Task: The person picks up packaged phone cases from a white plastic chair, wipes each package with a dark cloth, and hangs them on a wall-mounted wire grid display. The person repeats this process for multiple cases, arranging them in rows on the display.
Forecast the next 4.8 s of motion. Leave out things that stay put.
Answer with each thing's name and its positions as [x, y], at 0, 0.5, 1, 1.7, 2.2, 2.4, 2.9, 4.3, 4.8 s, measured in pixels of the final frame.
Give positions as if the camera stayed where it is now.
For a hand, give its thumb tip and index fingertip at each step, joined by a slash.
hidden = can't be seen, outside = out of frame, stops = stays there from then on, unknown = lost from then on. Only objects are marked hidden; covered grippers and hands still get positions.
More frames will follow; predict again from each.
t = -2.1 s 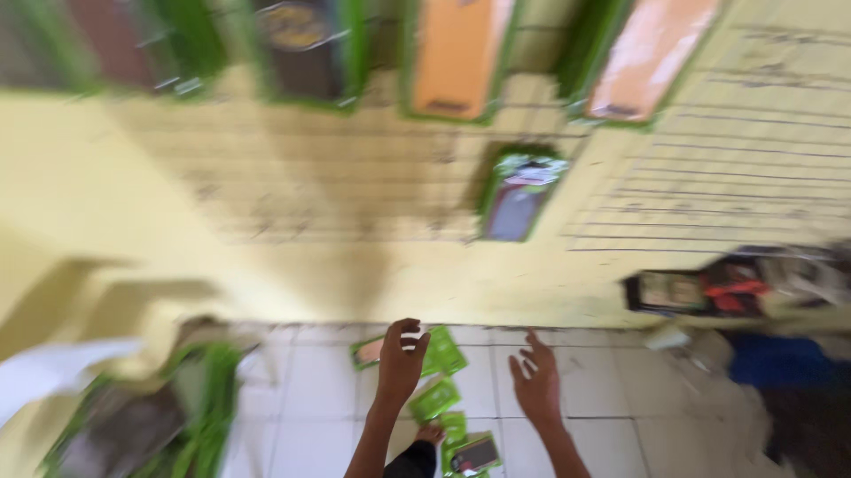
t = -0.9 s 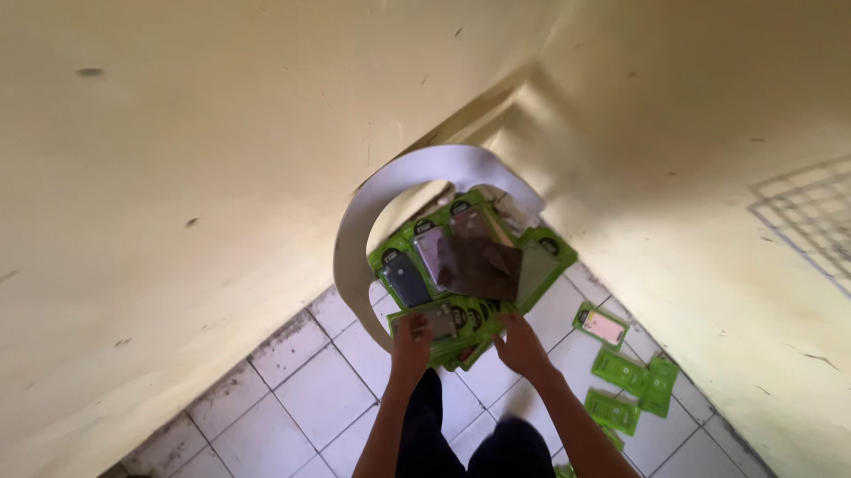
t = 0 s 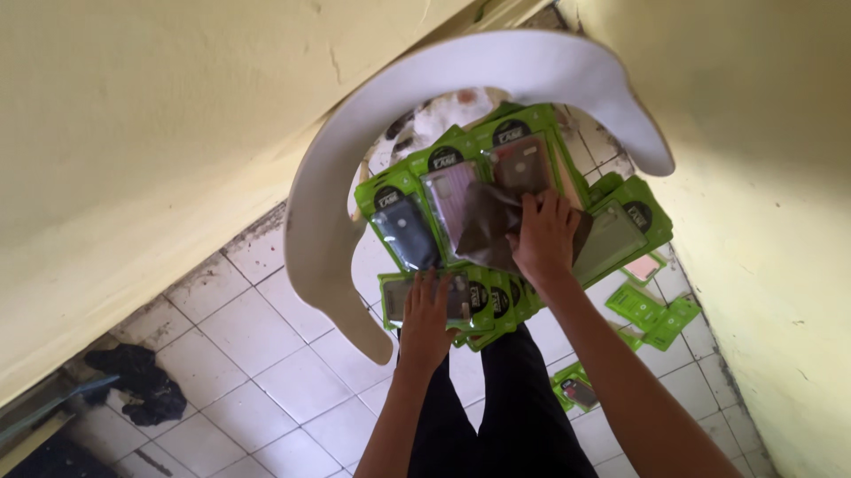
dark brown cloth: [512, 228] [532, 228] [648, 401] outside outside outside [549, 465] [505, 238] [511, 227]
black phone case in green package: [432, 299] [436, 304] [438, 312] outside [430, 362] [423, 390] [457, 452] [362, 430] [425, 414]
left hand: [461, 326]/[447, 275] [459, 332]/[452, 273] [443, 312]/[455, 278] [472, 417]/[540, 376] [350, 260]/[456, 256] [345, 268]/[460, 269] [374, 413]/[388, 322] [286, 378]/[346, 341] [358, 358]/[400, 340]
right hand: [510, 241]/[526, 198] [532, 259]/[550, 247] [655, 424]/[664, 401] outside outside outside [591, 454]/[579, 386] [508, 254]/[511, 247] [543, 285]/[553, 259]

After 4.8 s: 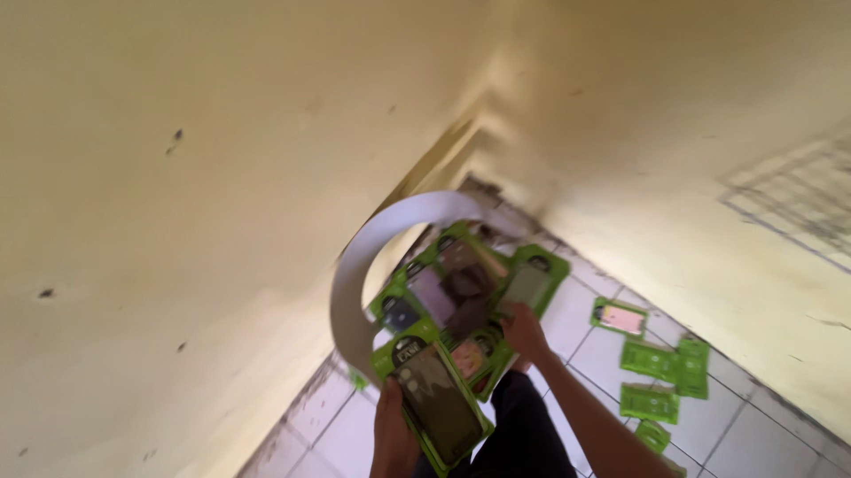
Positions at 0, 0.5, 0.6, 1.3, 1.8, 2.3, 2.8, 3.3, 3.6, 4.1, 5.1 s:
black phone case in green package: [432, 396] [626, 470] outside outside outside outside outside outside outside outside hidden
left hand: [388, 382]/[411, 370] [617, 417]/[623, 418] [679, 468]/[683, 471] outside outside outside outside outside outside outside [468, 413]/[461, 391]
right hand: [500, 318]/[499, 300] outside/[681, 470] outside outside outside outside outside outside outside outside [530, 391]/[535, 366]

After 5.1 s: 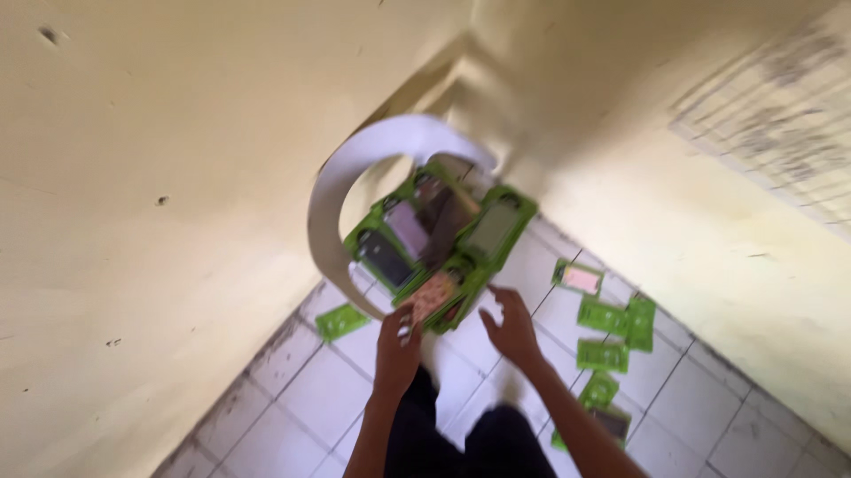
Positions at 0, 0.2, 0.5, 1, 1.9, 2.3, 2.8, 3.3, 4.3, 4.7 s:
dark brown cloth: [443, 223] [443, 223] [440, 216] [492, 259] [582, 308] [579, 313] [583, 257] [375, 266] [582, 345] [494, 308]
grey-green phone case in green package: [496, 224] [496, 224] [496, 224] [496, 224] [510, 239] [515, 241] [495, 313] [388, 278] [429, 268] [487, 355]
left hand: [418, 328]/[412, 308] [425, 311]/[416, 288] [419, 306]/[409, 286] [439, 292]/[432, 276] [528, 259]/[509, 215] [527, 258]/[508, 216] [468, 290]/[488, 284] [344, 247]/[387, 213] [385, 269]/[402, 237] [447, 301]/[483, 259]
right hand: [482, 312]/[489, 287] [463, 281]/[470, 261] [431, 237]/[461, 210] [510, 252]/[509, 254] [594, 306]/[590, 303] [591, 312]/[586, 311] [564, 280]/[573, 258] [368, 327]/[340, 264] [605, 303]/[570, 285] [493, 342]/[463, 279]

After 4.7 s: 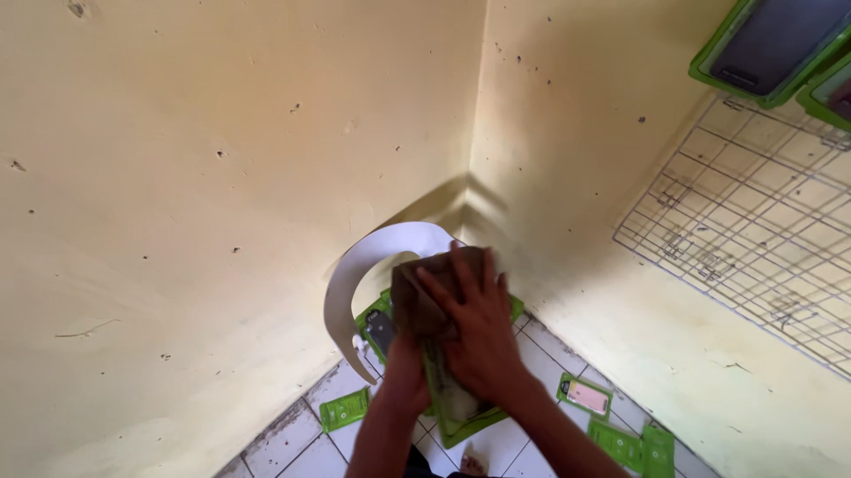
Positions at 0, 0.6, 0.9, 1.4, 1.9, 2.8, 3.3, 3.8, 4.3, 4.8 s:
dark brown cloth: [436, 289] [449, 403] [526, 346] [474, 344] [452, 324] [473, 325] stops
grey-green phone case in green package: [449, 365] [411, 317] [421, 353] [406, 399] [399, 382] outside outside outside outside outside
left hand: [422, 313]/[449, 293] [366, 285]/[399, 271] [393, 326]/[422, 324] [374, 380]/[399, 383] [373, 366]/[398, 375] outside outside outside outside outside
right hand: [443, 329]/[425, 280] [466, 436]/[449, 394] [511, 365]/[508, 351] [469, 348]/[481, 360] [464, 331]/[475, 317] outside outside outside outside outside

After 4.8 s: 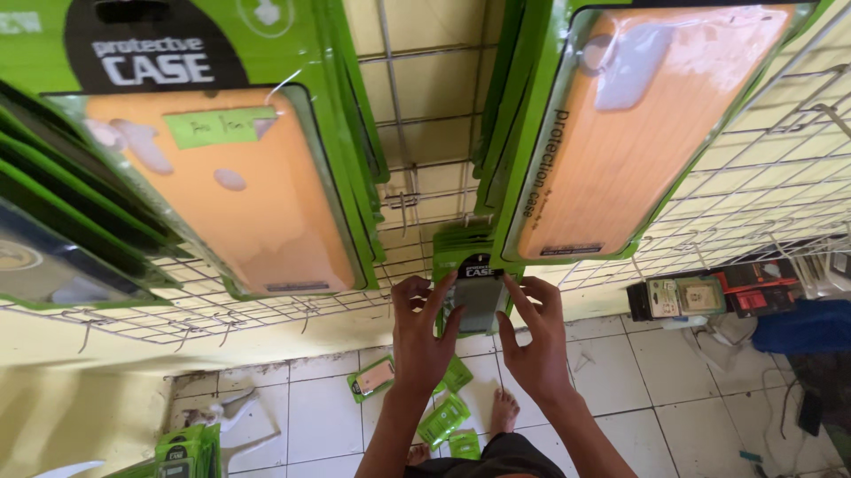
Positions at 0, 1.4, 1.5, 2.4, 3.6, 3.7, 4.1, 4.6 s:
left hand: [460, 309]/[451, 271] outside outside outside outside outside outside outside
right hand: [500, 316]/[505, 274] outside outside outside outside outside outside outside

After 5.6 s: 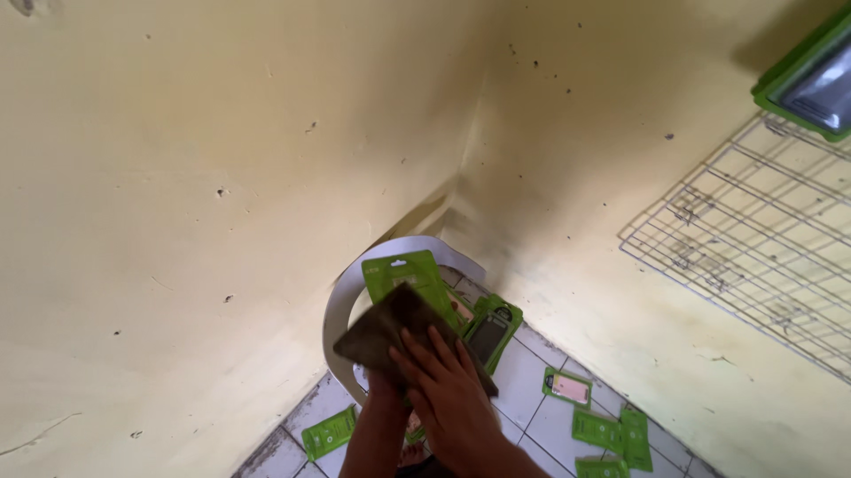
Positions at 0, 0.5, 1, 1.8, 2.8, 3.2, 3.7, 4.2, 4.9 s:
dark brown cloth: [406, 343] [493, 328] [458, 355] [438, 331] [438, 331] [438, 331] hidden hidden hidden
lilac phone case in green package: [412, 325] [433, 336] [376, 390] [415, 402] outside outside outside outside outside
left hand: [388, 307]/[421, 289] [408, 337]/[390, 322] [354, 375]/[346, 369] [403, 385]/[390, 377] outside outside outside outside outside
right hand: [415, 391]/[395, 349] [471, 359]/[473, 362] [452, 343]/[459, 345] [483, 363]/[484, 365] outside outside outside outside outside

